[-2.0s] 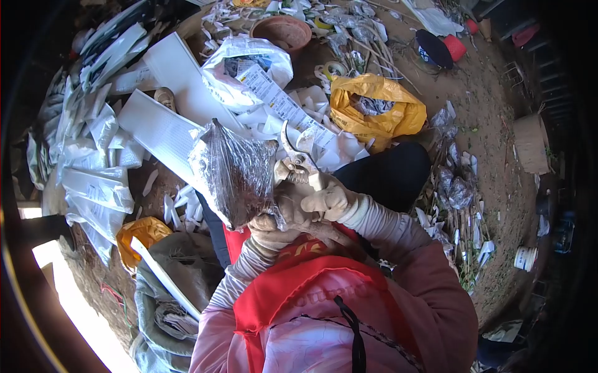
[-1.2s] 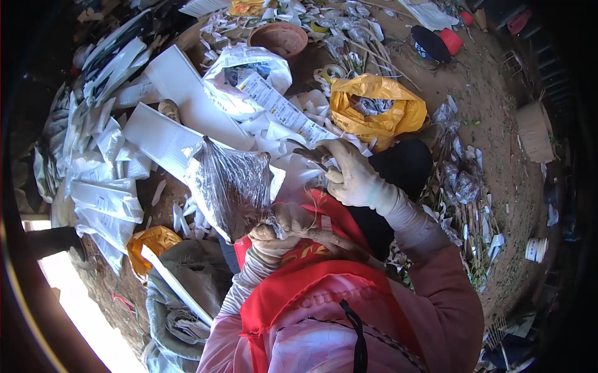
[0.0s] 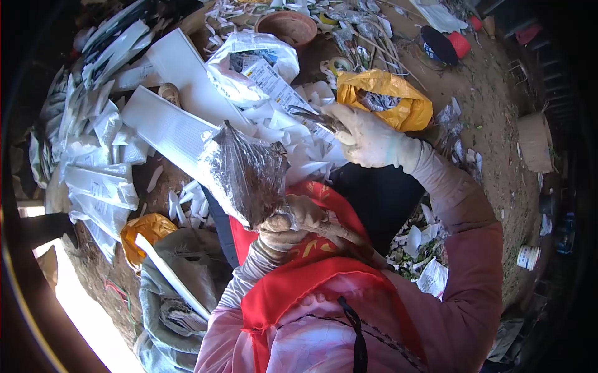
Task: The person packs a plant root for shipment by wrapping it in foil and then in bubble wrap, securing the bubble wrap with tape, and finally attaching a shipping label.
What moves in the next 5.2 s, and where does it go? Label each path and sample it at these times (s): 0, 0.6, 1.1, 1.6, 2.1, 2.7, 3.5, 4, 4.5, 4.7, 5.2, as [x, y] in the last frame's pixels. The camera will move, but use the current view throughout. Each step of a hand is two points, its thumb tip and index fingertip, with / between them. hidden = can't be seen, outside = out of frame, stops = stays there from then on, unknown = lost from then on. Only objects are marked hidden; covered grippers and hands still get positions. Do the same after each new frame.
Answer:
plant with plastic-wrapped root ball: [254, 182] [259, 176] [261, 179] [267, 171] [264, 167] [268, 168] [271, 170] [277, 167] [276, 168] [267, 166] [264, 154]
pruning shears: [322, 121] [279, 122] [279, 125] [312, 153] [307, 154] [325, 169] [307, 168] [309, 161] [309, 166] [340, 170] [300, 160]
left hand: [280, 225]/[294, 222] [287, 223]/[305, 220] [288, 220]/[304, 218] [295, 186]/[308, 184] [299, 183]/[309, 186] [307, 187]/[305, 182] [307, 185]/[304, 180] [312, 188]/[309, 181] [303, 188]/[308, 185] [305, 193]/[308, 190] [274, 166]/[286, 171]
right hand: [340, 147]/[327, 118] [310, 148]/[294, 137] [308, 147]/[293, 132] [329, 164]/[310, 124] [326, 181]/[313, 134] [350, 201]/[342, 195] [318, 205]/[319, 194] [327, 202]/[326, 190] [326, 188]/[322, 181] [351, 188]/[345, 179] [324, 206]/[305, 204]

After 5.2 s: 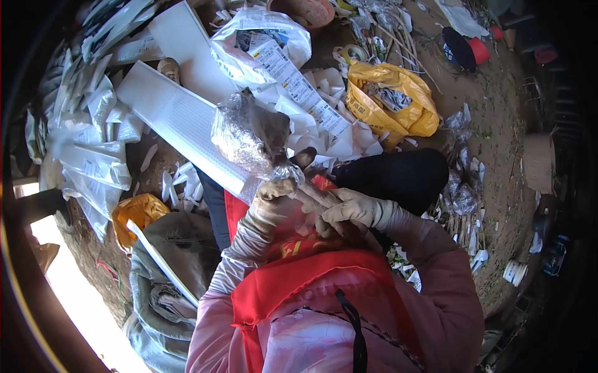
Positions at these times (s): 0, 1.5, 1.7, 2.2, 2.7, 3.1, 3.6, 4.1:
plant with plastic-wrapped root ball: [265, 149] [289, 194] [290, 195] [295, 193] [296, 195] [291, 202] [292, 194] [302, 181]
left hand: [275, 161]/[288, 168] [268, 194]/[280, 182] [266, 193]/[285, 180] [280, 191]/[292, 178] [289, 196]/[288, 174] [278, 197]/[284, 184] [260, 188]/[257, 165] [271, 182]/[266, 164]
right hand: [326, 216]/[306, 209] [345, 259]/[327, 251] [341, 262]/[323, 250] [342, 254]/[325, 245] [343, 257]/[326, 252] [343, 274]/[331, 268] [346, 260]/[326, 250] [358, 259]/[341, 242]

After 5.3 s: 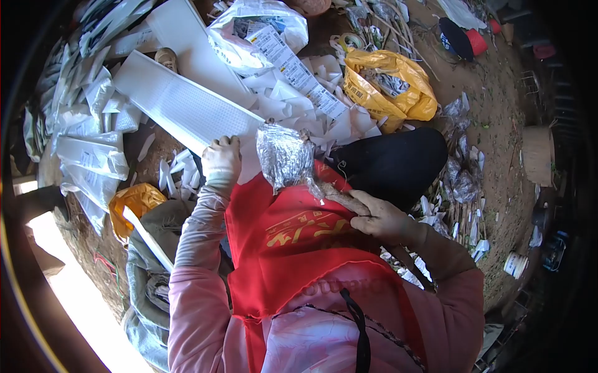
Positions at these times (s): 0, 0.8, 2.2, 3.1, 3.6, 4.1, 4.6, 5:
plant with plastic-wrapped root ball: [292, 166] [249, 152] [223, 169] [238, 185] [217, 180] [222, 179] [228, 176] [225, 172]
long white bubble mailer: [185, 108] [171, 106] [150, 140] [142, 106] [143, 121] [143, 119] [146, 116] [152, 117]
left hand: [237, 151]/[233, 141] [202, 149]/[201, 134] [230, 191]/[237, 197] [217, 153]/[216, 141] [193, 160]/[187, 142] [201, 158]/[203, 143] [212, 154]/[210, 144] [173, 136]/[171, 130]
right hand: [354, 222]/[350, 193] [317, 197]/[301, 191] [274, 200]/[264, 187] [272, 208]/[273, 195] [269, 209]/[269, 198] [272, 208]/[271, 198] [280, 209]/[281, 205] [281, 209]/[284, 206]

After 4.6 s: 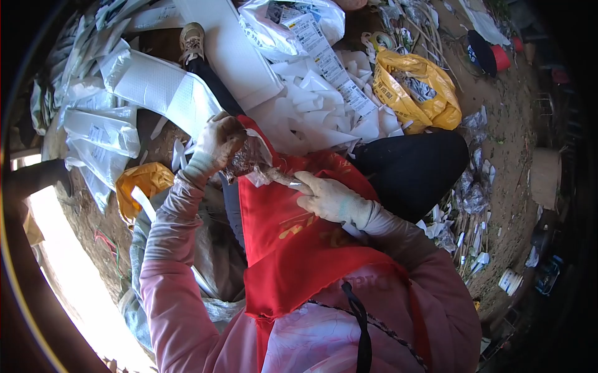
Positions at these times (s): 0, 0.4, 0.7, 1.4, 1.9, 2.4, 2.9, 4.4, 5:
plant with plastic-wrapped root ball: [256, 164] [254, 160] [258, 159] [261, 157] [260, 156] [270, 163] [250, 137] [249, 149] [246, 146]
long white bubble mailer: [170, 91] [178, 93] [178, 95] [177, 96] [187, 85] [196, 86] [183, 99] stops
left hand: [243, 140]/[241, 128] [203, 115]/[202, 109] [244, 127]/[247, 119] [239, 135]/[242, 114] [246, 126]/[243, 118] [254, 139]/[254, 131] [243, 160]/[238, 152] [220, 143]/[214, 146] [215, 139]/[209, 148]
right hand: [308, 204]/[309, 200] [310, 204]/[314, 201] [309, 203]/[306, 197] [304, 198]/[296, 185] [309, 199]/[312, 194] [302, 192]/[302, 185] [296, 167]/[285, 164] [288, 173]/[279, 170] [284, 172]/[278, 167]

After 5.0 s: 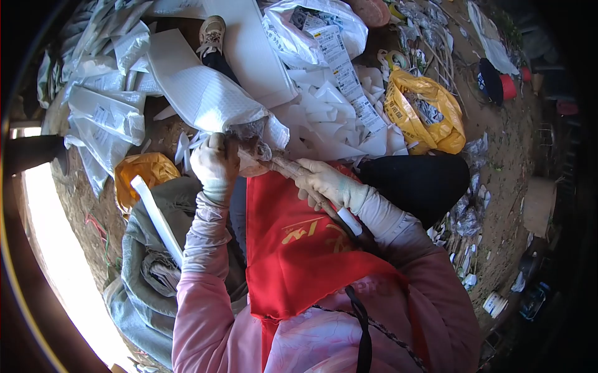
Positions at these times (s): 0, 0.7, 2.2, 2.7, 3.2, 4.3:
plant with plastic-wrapped root ball: [262, 149] [260, 156] [306, 150] [294, 154] [323, 185] [363, 179]
long white bubble mailer: [204, 95] [206, 100] [225, 73] [215, 82] [221, 105] [266, 75]
left hand: [232, 139]/[224, 147] [222, 143]/[218, 144] [252, 136]/[216, 108] [253, 142]/[234, 116] [283, 107]/[280, 88] [327, 107]/[325, 107]
right hand: [298, 181]/[290, 174] [295, 188]/[288, 179] [353, 199]/[354, 197] [317, 178]/[313, 179] [374, 226]/[364, 217] [413, 263]/[421, 244]

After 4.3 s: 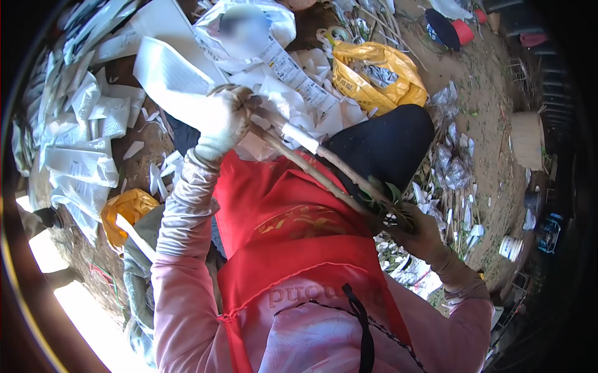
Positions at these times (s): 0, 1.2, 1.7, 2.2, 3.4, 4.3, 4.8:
plant with plastic-wrapped root ball: [313, 159] [291, 181] [225, 182] [232, 163] hidden hidden hidden
long white bubble mailer: [187, 91] [183, 102] [167, 135] [171, 136] [197, 135] [177, 144] [179, 139]
left hand: [251, 100]/[251, 101] [233, 145]/[238, 149] [216, 189]/[223, 188] [215, 192]/[222, 189] [234, 199]/[230, 187] [193, 209]/[194, 205] [193, 186]/[193, 189]
right hand: [392, 231]/[395, 208] [313, 172]/[302, 184] [211, 160]/[217, 158] [233, 184]/[228, 158] [245, 201]/[239, 196] [237, 161]/[238, 154] [226, 154]/[228, 135]

